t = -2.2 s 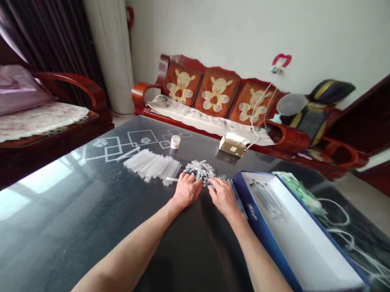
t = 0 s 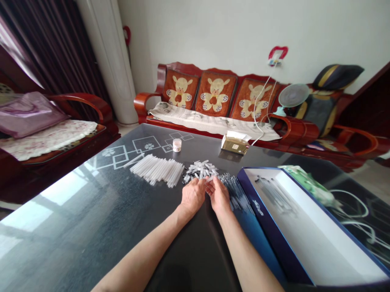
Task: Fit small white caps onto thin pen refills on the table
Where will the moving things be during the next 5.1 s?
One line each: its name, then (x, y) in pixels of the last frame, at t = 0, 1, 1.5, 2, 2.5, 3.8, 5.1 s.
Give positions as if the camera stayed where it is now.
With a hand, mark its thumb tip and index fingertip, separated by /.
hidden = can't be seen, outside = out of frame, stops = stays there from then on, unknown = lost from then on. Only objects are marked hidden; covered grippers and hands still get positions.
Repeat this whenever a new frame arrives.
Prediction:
translucent white pen barrel: (199, 185) (197, 186) (197, 185) (181, 170) (135, 163) hidden hidden
translucent white pen barrel: hidden hidden hidden hidden hidden (268, 188) (194, 181)
small white pen cap: (207, 180) (220, 167) (210, 167) hidden hidden hidden hidden
left hand: (203, 185)/(205, 183) (197, 186)/(200, 193) (197, 185)/(199, 192) (183, 168)/(184, 169) (148, 159)/(148, 160) (201, 181)/(201, 185) (200, 182)/(205, 177)
right hand: (214, 175)/(211, 177) (225, 163)/(222, 163) (211, 166)/(212, 165) (204, 179)/(201, 179) (203, 179)/(200, 181) (261, 186)/(260, 189) (213, 177)/(210, 175)

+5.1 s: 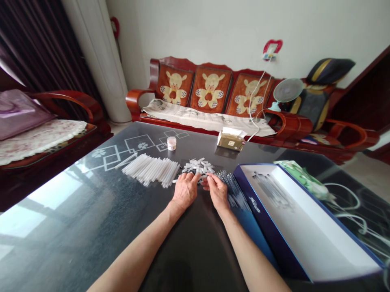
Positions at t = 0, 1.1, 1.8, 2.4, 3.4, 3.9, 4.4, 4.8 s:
translucent white pen barrel: (190, 180) (184, 184) stops
left hand: (196, 181)/(200, 175) (198, 181)/(196, 183) stops
right hand: (209, 176)/(206, 174) (202, 178)/(200, 179) (202, 178)/(201, 177) (202, 177)/(200, 179) (201, 178)/(199, 179) (201, 178)/(200, 178) (202, 178)/(200, 177) (209, 176)/(208, 174)

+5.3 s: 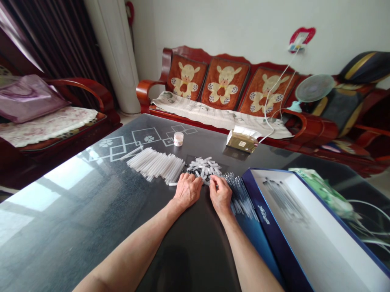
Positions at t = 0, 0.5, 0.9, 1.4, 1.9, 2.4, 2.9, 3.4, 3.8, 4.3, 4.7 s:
translucent white pen barrel: (185, 183) (185, 183) (180, 182) (180, 183) (182, 181) (183, 171) (199, 181) (202, 194) (204, 188) stops
thin pen refill: hidden hidden hidden (203, 182) (229, 184) hidden hidden hidden hidden hidden hidden
left hand: (202, 182)/(200, 183) (202, 183)/(204, 177) (201, 181)/(199, 181) (201, 183)/(200, 182) (197, 180)/(202, 176) (191, 164)/(189, 161) (194, 174)/(190, 173) (211, 192)/(210, 199) (207, 189)/(207, 190) (211, 189)/(210, 199) (210, 189)/(209, 198)
right hand: (213, 180)/(209, 177) (206, 182)/(205, 181) (226, 178)/(226, 173) (206, 183)/(201, 181) (231, 181)/(227, 179) (237, 180)/(232, 176) (216, 183)/(215, 181) (216, 184)/(213, 180) (219, 181)/(215, 179) stops

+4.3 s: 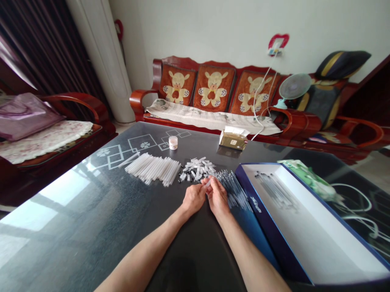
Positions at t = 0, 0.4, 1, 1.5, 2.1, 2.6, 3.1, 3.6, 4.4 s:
translucent white pen barrel: (202, 187) (201, 186) (202, 193) (202, 189) (203, 188) (199, 189) (189, 183) (187, 182) (133, 162)
small white pen cap: (208, 182) (207, 180) (209, 186) (207, 185) (208, 182) (219, 176) (203, 161) hidden hidden
left hand: (206, 185)/(206, 195) (205, 186)/(205, 194) (209, 187)/(208, 195) (206, 189)/(207, 194) (209, 187)/(209, 196) (205, 185)/(206, 193) (193, 181)/(195, 179) (193, 181)/(195, 179) (158, 159)/(159, 161)
right hand: (212, 178)/(210, 177) (211, 176)/(208, 176) (212, 177)/(210, 177) (210, 178)/(209, 178) (211, 176)/(208, 176) (226, 170)/(224, 169) (205, 163)/(202, 162) (205, 173)/(203, 172) (198, 183)/(196, 184)

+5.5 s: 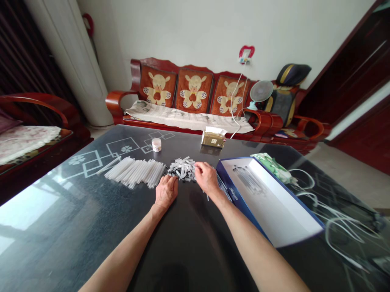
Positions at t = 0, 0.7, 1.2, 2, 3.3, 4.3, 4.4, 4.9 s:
translucent white pen barrel: hidden (239, 175) (229, 165) (173, 183) (166, 182) stops
right hand: (198, 167)/(193, 166) (235, 175)/(234, 176) (230, 151)/(231, 143) (188, 175)/(186, 175) stops

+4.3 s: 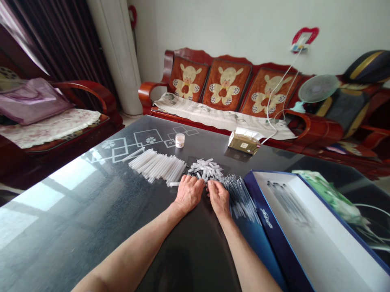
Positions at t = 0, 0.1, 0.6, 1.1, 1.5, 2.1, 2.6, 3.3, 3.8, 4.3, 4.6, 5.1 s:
thin pen refill: hidden hidden hidden hidden hidden hidden hidden hidden hidden (202, 184) (204, 186) (243, 190)
right hand: (210, 182)/(207, 182) (209, 182)/(206, 183) (209, 182)/(206, 183) (209, 182)/(206, 183) (209, 182)/(207, 182) (208, 182)/(206, 183) (208, 182)/(206, 183) (210, 183)/(208, 180) (220, 180)/(216, 181) (206, 187)/(201, 182) (207, 187)/(203, 185) (245, 192)/(242, 191)

